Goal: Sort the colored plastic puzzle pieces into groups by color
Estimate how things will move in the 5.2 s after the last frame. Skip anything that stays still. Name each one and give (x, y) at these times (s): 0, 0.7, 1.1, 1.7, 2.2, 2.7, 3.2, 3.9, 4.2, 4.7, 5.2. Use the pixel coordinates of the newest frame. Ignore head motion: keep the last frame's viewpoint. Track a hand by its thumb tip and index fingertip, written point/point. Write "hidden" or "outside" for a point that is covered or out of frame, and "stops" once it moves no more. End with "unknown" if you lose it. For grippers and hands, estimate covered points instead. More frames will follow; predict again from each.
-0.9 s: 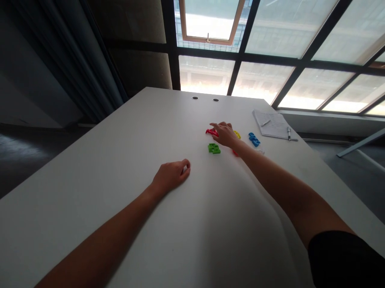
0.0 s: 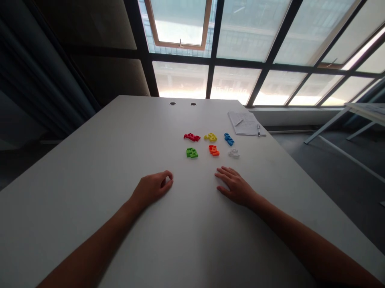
green puzzle pieces: (192, 153) (192, 153) (192, 153) (192, 153) (192, 153) (192, 153) (192, 153) (192, 153) (192, 153) (192, 158) (187, 165)
yellow puzzle pieces: (211, 137) (211, 137) (211, 137) (211, 137) (211, 137) (211, 137) (201, 138) (194, 151) (194, 151) (196, 152) (195, 158)
orange puzzle pieces: (214, 150) (214, 150) (214, 150) (214, 150) (214, 150) (214, 150) (214, 150) (214, 150) (210, 156) (209, 158) (210, 161)
blue puzzle pieces: (229, 139) (229, 139) (229, 139) (229, 139) (228, 138) (221, 135) (204, 133) (199, 145) (199, 145) (202, 146) (208, 152)
left hand: (170, 181)/(170, 181) (176, 186)/(176, 187) (177, 186)/(178, 185) (178, 186)/(178, 185) (180, 173)/(177, 173) (180, 172)/(178, 173) (180, 172)/(178, 173) (172, 154)/(171, 155) (186, 137)/(183, 133) (197, 134)/(197, 132) (196, 145)/(200, 144)
right hand: (218, 187)/(213, 175) (216, 189)/(212, 174) (217, 189)/(212, 175) (229, 168)/(223, 161) (229, 142)/(231, 133) (216, 135)/(218, 130) (199, 133)/(201, 128) (218, 141)/(216, 134) (210, 159)/(212, 143) (206, 167)/(210, 143) (207, 169)/(208, 143)

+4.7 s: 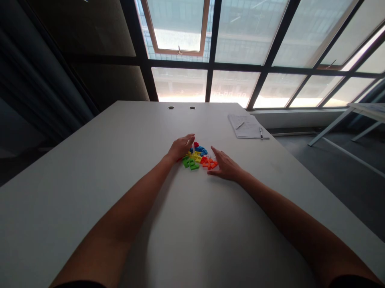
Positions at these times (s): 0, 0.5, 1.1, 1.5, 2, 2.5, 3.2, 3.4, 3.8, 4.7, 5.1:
green puzzle pieces: (190, 163) (185, 172) (186, 172) (177, 177) (149, 172) (143, 171) stops
yellow puzzle pieces: (195, 157) (194, 164) (192, 163) (177, 162) (154, 157) (146, 158) stops
orange puzzle pieces: (209, 163) (209, 167) (205, 166) (185, 170) (159, 162) stops
blue puzzle pieces: (201, 150) (207, 157) (204, 157) (187, 161) (162, 154) stops
left hand: (195, 138)/(196, 136) (195, 149)/(199, 149) (189, 188)/(183, 152) (176, 178)/(172, 151) (150, 155)/(150, 148) (175, 172)/(179, 161) (190, 176)/(191, 165) (194, 184)/(199, 175) (188, 181)/(191, 181) (190, 181)/(195, 177) (191, 204)/(192, 177)
right hand: (206, 174)/(209, 147) (207, 175)/(208, 148) (202, 175)/(200, 147) (181, 178)/(181, 152) (152, 165)/(162, 146) (182, 147)/(178, 142) (203, 171)/(198, 172) (205, 159)/(202, 161) (184, 161)/(180, 161) (238, 163)/(235, 160) (201, 200)/(200, 175)

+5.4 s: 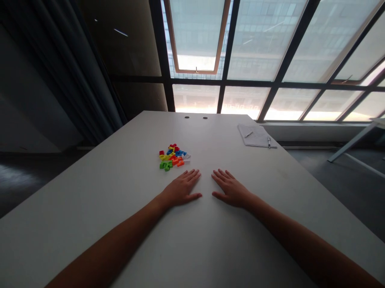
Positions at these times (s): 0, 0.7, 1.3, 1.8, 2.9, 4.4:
orange puzzle pieces: (177, 162) (177, 162) (177, 162) hidden (183, 173) (204, 208)
white puzzle pieces: (187, 158) (187, 158) (187, 158) hidden (192, 170) (218, 209)
blue puzzle pieces: (180, 154) (180, 154) (180, 154) (180, 154) (189, 162) (217, 196)
right hand: (212, 194)/(209, 175) (211, 199)/(210, 177) (211, 198)/(210, 177) (212, 198)/(210, 177) (212, 196)/(210, 177) (226, 173)/(224, 173)

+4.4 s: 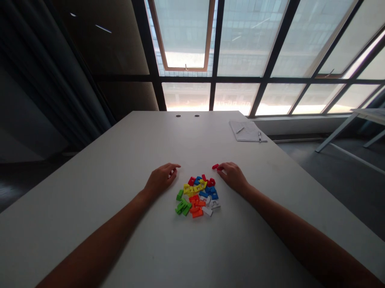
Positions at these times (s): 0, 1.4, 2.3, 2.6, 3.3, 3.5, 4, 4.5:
red puzzle piece: (215, 166) (198, 143) stops
red puzzle piece: (204, 178) (204, 178) (204, 177) (204, 178) (204, 161) (206, 157) (202, 151) (197, 145)
right hand: (218, 170)/(217, 170) (207, 151)/(205, 148) (205, 171)/(201, 175) (204, 176)/(202, 175) (207, 164)/(207, 164) (209, 159)/(210, 160) (207, 154)/(205, 154) (201, 150)/(199, 149)

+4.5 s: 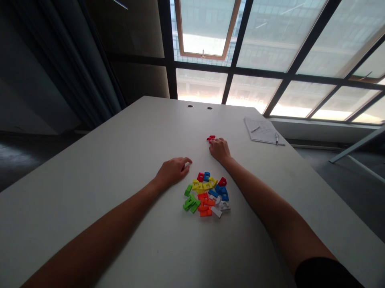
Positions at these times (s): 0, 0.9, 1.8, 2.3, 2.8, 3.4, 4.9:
red puzzle piece: (200, 177) (200, 177) (223, 154) (222, 149) (218, 141) stops
red puzzle piece: (222, 182) (222, 182) (222, 182) (222, 182) (222, 182) (222, 182) (216, 149)
right hand: (212, 145)/(209, 143) (214, 164)/(206, 164) (222, 155)/(221, 154) (223, 153)/(221, 149) (220, 146)/(217, 140) (223, 147)/(219, 141) (217, 150)/(216, 149)

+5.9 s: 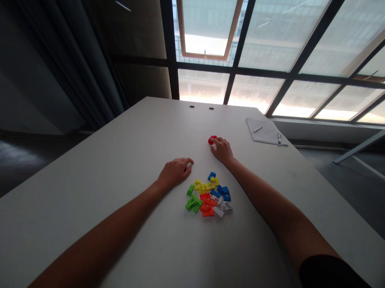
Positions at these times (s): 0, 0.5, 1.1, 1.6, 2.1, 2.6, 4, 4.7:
blue puzzle piece: (212, 176) (212, 176) (212, 176) (212, 176) (218, 172) (245, 149) (252, 142) (252, 142)
right hand: (212, 146)/(210, 141) (214, 147)/(210, 142) (213, 147)/(210, 144) (218, 161)/(213, 159) (221, 171)/(217, 171) (247, 151)/(246, 150) (235, 197)/(227, 192) (233, 192)/(225, 187)

